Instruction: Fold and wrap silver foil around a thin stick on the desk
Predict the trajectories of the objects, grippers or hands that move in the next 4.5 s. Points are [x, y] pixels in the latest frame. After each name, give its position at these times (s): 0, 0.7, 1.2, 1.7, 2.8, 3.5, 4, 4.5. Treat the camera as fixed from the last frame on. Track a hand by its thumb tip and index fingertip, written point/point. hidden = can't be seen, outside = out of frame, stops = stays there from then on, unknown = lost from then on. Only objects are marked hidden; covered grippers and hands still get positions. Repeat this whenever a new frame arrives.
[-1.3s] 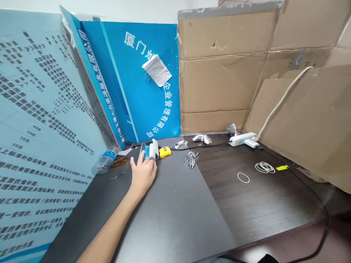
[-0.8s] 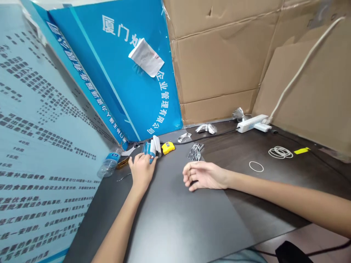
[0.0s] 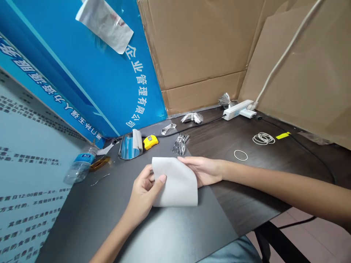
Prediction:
silver foil sheet with white backing: [175, 183] [188, 201] [185, 179] [179, 177] [176, 187] stops
left hand: [165, 175]/[165, 166] [175, 186]/[170, 171] [168, 180]/[179, 176] [181, 193]/[182, 178] [165, 170]/[164, 163] [166, 171]/[164, 166] [166, 172]/[165, 167] [164, 171]/[163, 168]
right hand: [178, 155]/[169, 174] [178, 169]/[174, 192] [179, 162]/[167, 175] [178, 165]/[173, 167] [170, 171]/[176, 166] [170, 168]/[173, 165] [171, 168]/[174, 167] [177, 160]/[178, 161]

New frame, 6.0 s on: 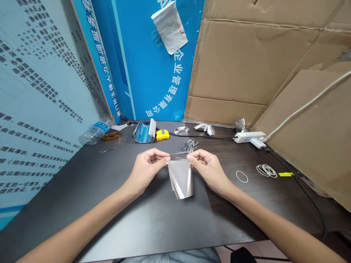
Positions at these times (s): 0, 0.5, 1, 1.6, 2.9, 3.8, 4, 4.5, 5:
left hand: [172, 159]/[169, 157] [170, 167]/[170, 165] [168, 170]/[169, 174] [168, 180]/[171, 174] [161, 173]/[170, 174] [176, 179]/[168, 171] [177, 181]/[168, 171] stops
right hand: [187, 156]/[188, 160] [184, 163]/[183, 165] [184, 168]/[183, 158] [179, 198]/[174, 194] [198, 183]/[182, 175] [194, 182]/[186, 178] [195, 182]/[186, 181] [194, 183]/[186, 180] [194, 188]/[184, 182]

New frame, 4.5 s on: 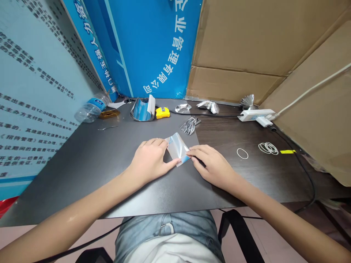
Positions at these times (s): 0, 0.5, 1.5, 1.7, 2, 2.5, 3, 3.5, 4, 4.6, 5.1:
left hand: [179, 159]/[169, 147] [178, 159]/[168, 148] [176, 157]/[167, 151] [173, 156]/[168, 151] [161, 151]/[168, 148] [206, 179]/[202, 145] [195, 175]/[197, 149] [179, 149]/[187, 139] [178, 149]/[187, 139] [179, 154]/[184, 135] [177, 158]/[179, 142]
right hand: [195, 158]/[187, 156] [194, 163]/[184, 158] [191, 173]/[181, 163] [185, 181]/[178, 163] [181, 190]/[176, 167] [180, 190]/[179, 171] [181, 192]/[178, 171] [183, 191]/[176, 166] [184, 190]/[176, 167] [185, 192]/[176, 169] [188, 184]/[180, 175]

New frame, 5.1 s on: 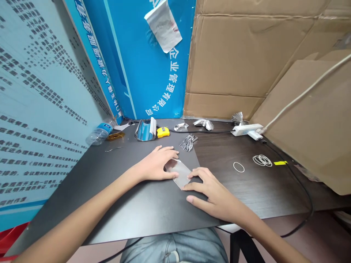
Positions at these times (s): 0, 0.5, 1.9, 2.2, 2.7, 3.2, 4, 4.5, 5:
silver foil sheet with white backing: [179, 172] [178, 155] [177, 152] [176, 154] [181, 159] [178, 164] [182, 162] [181, 162] [183, 165]
left hand: [178, 175]/[180, 159] [173, 148]/[172, 150] [177, 152]/[177, 154] [180, 157]/[178, 152] [177, 158]/[180, 154] [182, 158]/[180, 156] [177, 153]/[175, 155] [175, 152]/[172, 154] [176, 151]/[175, 152]
right hand: [189, 201]/[182, 192] [187, 157]/[188, 147] [180, 154]/[174, 149] [177, 156]/[173, 148] [175, 159]/[175, 152] [180, 154]/[179, 148] [186, 147]/[181, 151] [186, 147]/[186, 150] [187, 147]/[185, 150]

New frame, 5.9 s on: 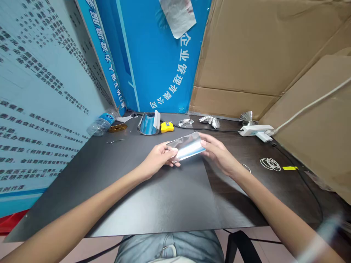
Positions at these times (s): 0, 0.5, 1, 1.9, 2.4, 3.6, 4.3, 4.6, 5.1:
silver foil sheet with white backing: [185, 147] [187, 145] [192, 146] [186, 162] [188, 169] [187, 171] [184, 171] [184, 170] [184, 167]
left hand: [181, 150]/[177, 153] [178, 147]/[181, 141] [182, 150]/[187, 146] [187, 152]/[185, 152] [188, 155]/[185, 154] [184, 153]/[180, 156] [183, 152]/[178, 155] [183, 153]/[178, 155] [181, 151]/[177, 153]
right hand: [199, 144]/[196, 136] [201, 145]/[198, 138] [196, 143]/[191, 138] [188, 158]/[188, 147] [191, 151]/[189, 152] [192, 151]/[192, 154] [189, 155]/[187, 156] [188, 155]/[187, 156] [186, 156]/[187, 160]

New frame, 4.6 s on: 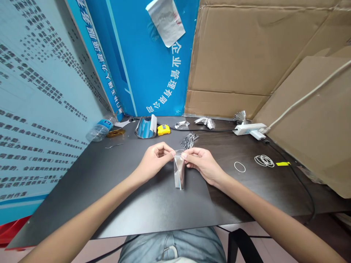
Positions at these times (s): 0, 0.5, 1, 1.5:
silver foil sheet with white backing: [179, 170] [179, 167] [179, 166] [178, 162]
left hand: [178, 154]/[173, 156] [176, 152]/[172, 154] [174, 150]/[171, 153] [171, 147]/[169, 150]
right hand: [182, 156]/[182, 157] [181, 157]/[182, 160] [179, 158]/[182, 162] [179, 159]/[182, 165]

